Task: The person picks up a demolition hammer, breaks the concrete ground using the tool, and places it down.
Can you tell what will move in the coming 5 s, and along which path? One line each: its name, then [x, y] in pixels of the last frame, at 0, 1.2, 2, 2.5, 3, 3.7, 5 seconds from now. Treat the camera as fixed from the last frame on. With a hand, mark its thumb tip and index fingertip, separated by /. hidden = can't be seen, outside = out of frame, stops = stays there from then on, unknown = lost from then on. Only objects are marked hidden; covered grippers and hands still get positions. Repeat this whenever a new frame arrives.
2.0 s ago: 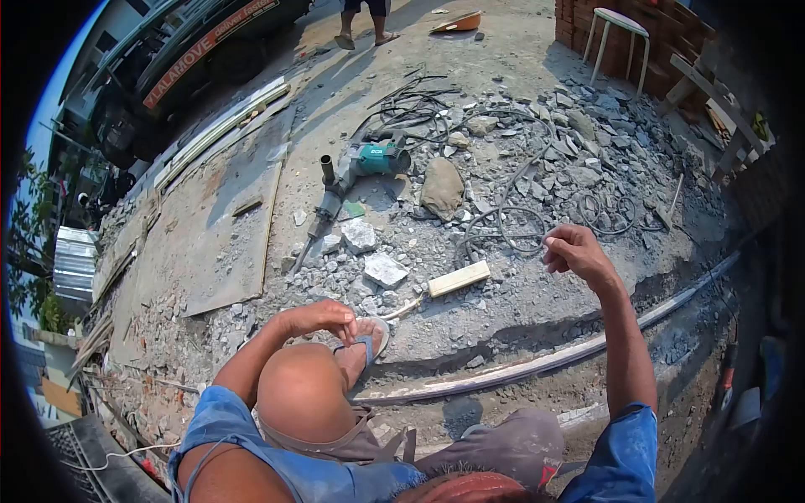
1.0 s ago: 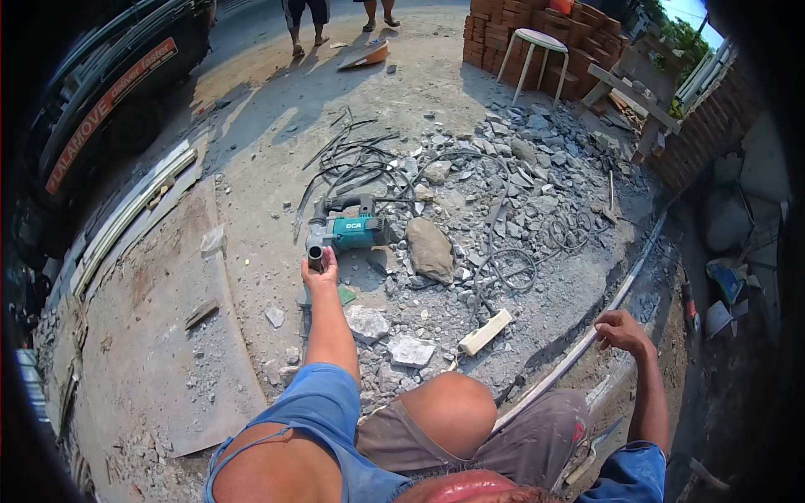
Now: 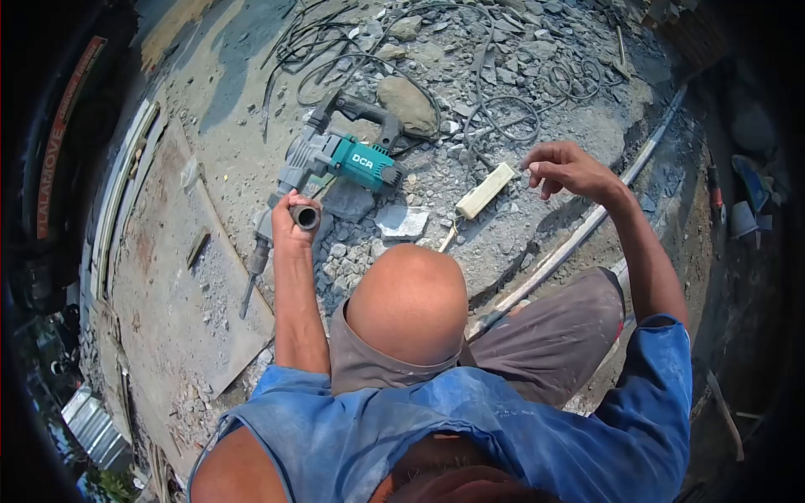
teal and grey demolition hammer: [321, 153] [586, 176] hidden [734, 429] [720, 421] [697, 373] [671, 342]
left hand: [292, 188]/[290, 193] [473, 172]/[486, 176] unknown
right hand: [531, 162]/[525, 165] [636, 186]/[621, 185] unknown

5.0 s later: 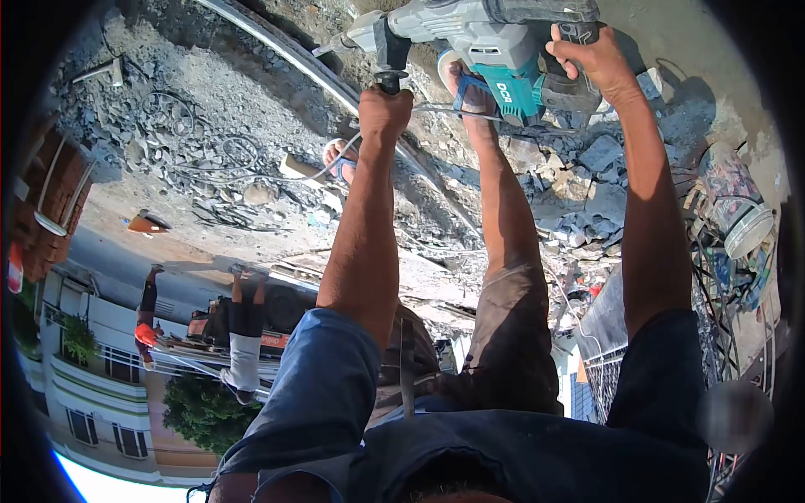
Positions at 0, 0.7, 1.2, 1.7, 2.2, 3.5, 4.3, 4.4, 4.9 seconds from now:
teal and grey demolition hammer: [484, 38] [470, 49] [432, 103] [288, 201] [273, 209] [294, 228] [271, 326] [269, 344] [287, 370]
left hand: [401, 90]/[392, 95] [386, 89]/[377, 102] [370, 151]/[359, 146] [317, 192]/[311, 185] [311, 195]/[308, 188] [327, 202]/[328, 197] [272, 303]/[271, 307] [264, 321]/[260, 324] [262, 380]/[257, 383]
right hand: [548, 42]/[551, 42] [529, 60]/[535, 61] [533, 273]/[535, 235] [272, 308]/[267, 289] [240, 305]/[228, 278] [266, 325]/[253, 306] [288, 413]/[281, 404] [291, 424]/[280, 413] [344, 403]/[338, 382]

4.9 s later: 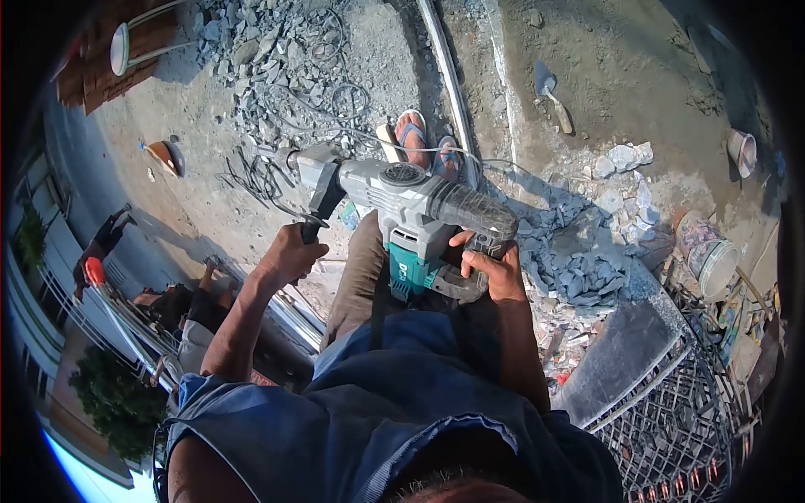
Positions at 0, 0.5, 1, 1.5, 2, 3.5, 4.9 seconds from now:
teal and grey demolition hammer: [405, 207] [449, 253] [470, 248] [420, 193] [292, 160] [327, 103] [343, 92]
left hand: [325, 242]/[310, 249] [366, 293]/[349, 298] [379, 270]/[367, 272] unknown
right hand: [467, 254]/[464, 230] [498, 296]/[495, 273] [491, 295]/[490, 280] [402, 258]/[419, 248] [280, 234]/[293, 231] [284, 119]/[287, 120] [304, 116]/[307, 116]

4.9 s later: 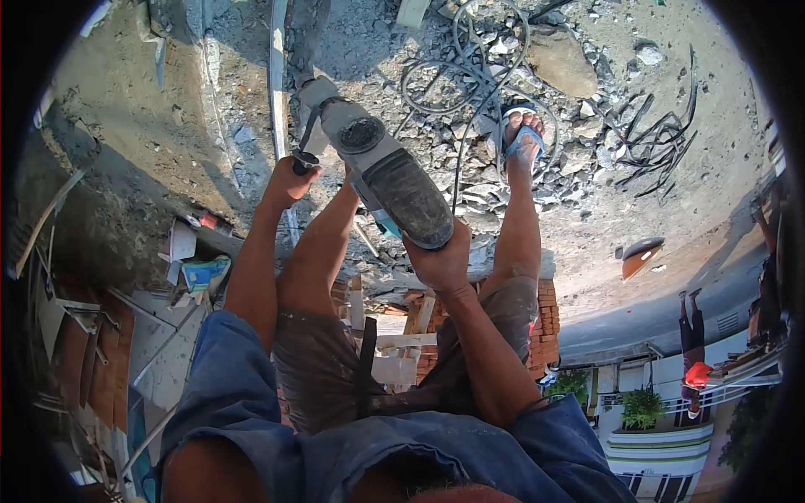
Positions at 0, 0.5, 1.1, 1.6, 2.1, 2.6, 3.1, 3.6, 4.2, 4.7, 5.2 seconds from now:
teal and grey demolition hammer: [371, 153] [362, 147] [390, 154] [404, 137] [419, 131] [415, 117] [395, 106] [387, 99] [389, 93] [387, 92] [394, 93]
left hand: [320, 167]/[312, 172] [319, 163]/[311, 170] [323, 165]/[311, 167] [329, 148]/[316, 147] [338, 144]/[322, 145] [336, 132]/[321, 132] [329, 126]/[314, 129] [325, 117]/[311, 122] [326, 114]/[313, 119] stops
right hand: [402, 227]/[412, 210] [397, 222]/[408, 205] [432, 247]/[438, 229] [446, 224]/[450, 206] [465, 204]/[472, 196] [462, 177]/[467, 173] [444, 171]/[447, 158] [436, 151]/[441, 140] [437, 142]/[446, 132] [439, 133]/[446, 121] [434, 147]/[441, 148]

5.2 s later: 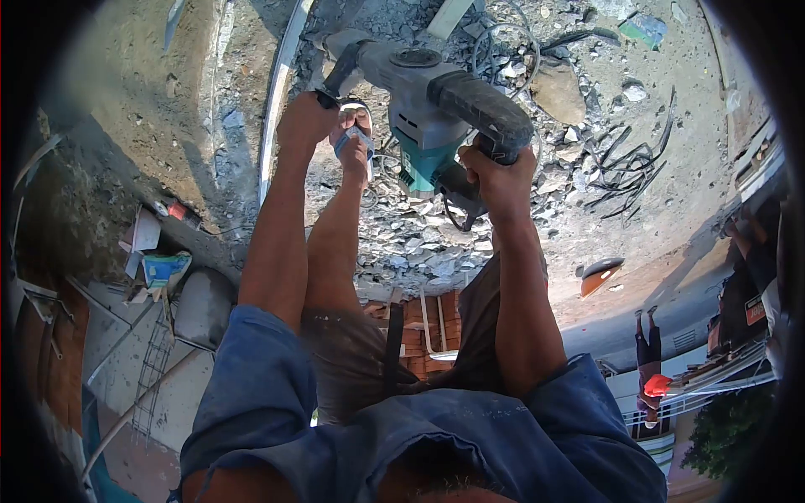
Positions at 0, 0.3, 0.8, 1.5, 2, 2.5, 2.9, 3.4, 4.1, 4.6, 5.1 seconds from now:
teal and grey demolition hammer: [421, 94] [430, 82] [441, 55] [431, 139] [452, 128] [451, 116] [450, 109] [426, 104] [499, 122] [453, 104] [458, 96]
left hand: [341, 107]/[322, 103] [333, 92]/[315, 92] [341, 104]/[319, 107] [341, 134]/[326, 127] [361, 130]/[344, 126] [362, 124]/[344, 121] [360, 114]/[343, 112] [356, 110]/[340, 110] [397, 120]/[378, 114] [360, 101]/[342, 98] [367, 97]/[353, 94]
right hand: [464, 148]/[468, 150] [473, 138]/[481, 136] [492, 126]/[501, 125] [459, 227]/[468, 221] [487, 204]/[493, 203] [491, 188]/[498, 182] [490, 177]/[496, 168] [470, 168]/[482, 153] [537, 203]/[542, 200] [487, 181]/[493, 174] [496, 172]/[507, 169]

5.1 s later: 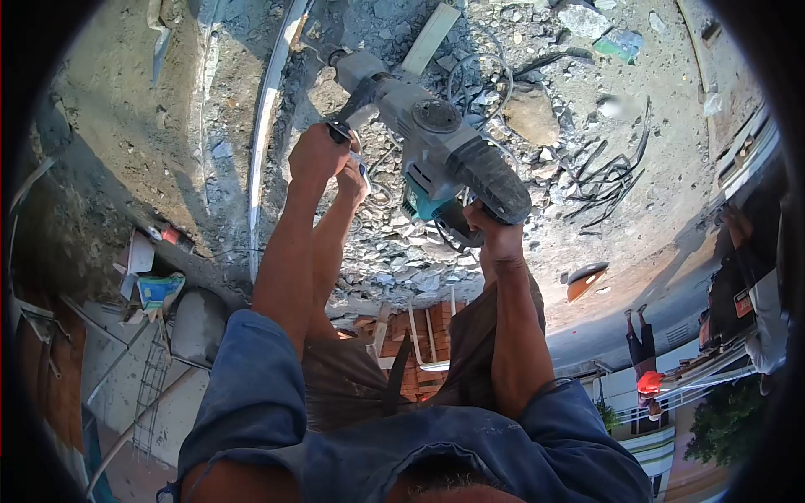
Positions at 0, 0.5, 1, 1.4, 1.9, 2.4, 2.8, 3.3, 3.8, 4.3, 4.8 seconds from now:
teal and grey demolition hammer: [430, 136] [434, 129] [432, 127] [431, 122] [433, 119] [433, 125] [461, 98] [414, 170] [394, 173] [401, 164] [442, 113]
left hand: [346, 138]/[333, 134] [345, 130]/[331, 134] [348, 130]/[325, 132] [350, 127]/[327, 131] [353, 126]/[329, 128] [344, 134]/[332, 132] [362, 116]/[349, 120] [331, 170]/[318, 164] [332, 161]/[326, 155] [332, 153]/[322, 151] [352, 122]/[333, 124]
right hand: [465, 208]/[476, 205] [469, 200]/[475, 181] [470, 195]/[477, 177] [474, 186]/[479, 172] [477, 178]/[484, 165] [470, 187]/[477, 181] [508, 154]/[516, 155] [442, 249]/[451, 233] [417, 249]/[433, 231] [421, 229]/[432, 214] [486, 166]/[493, 169]

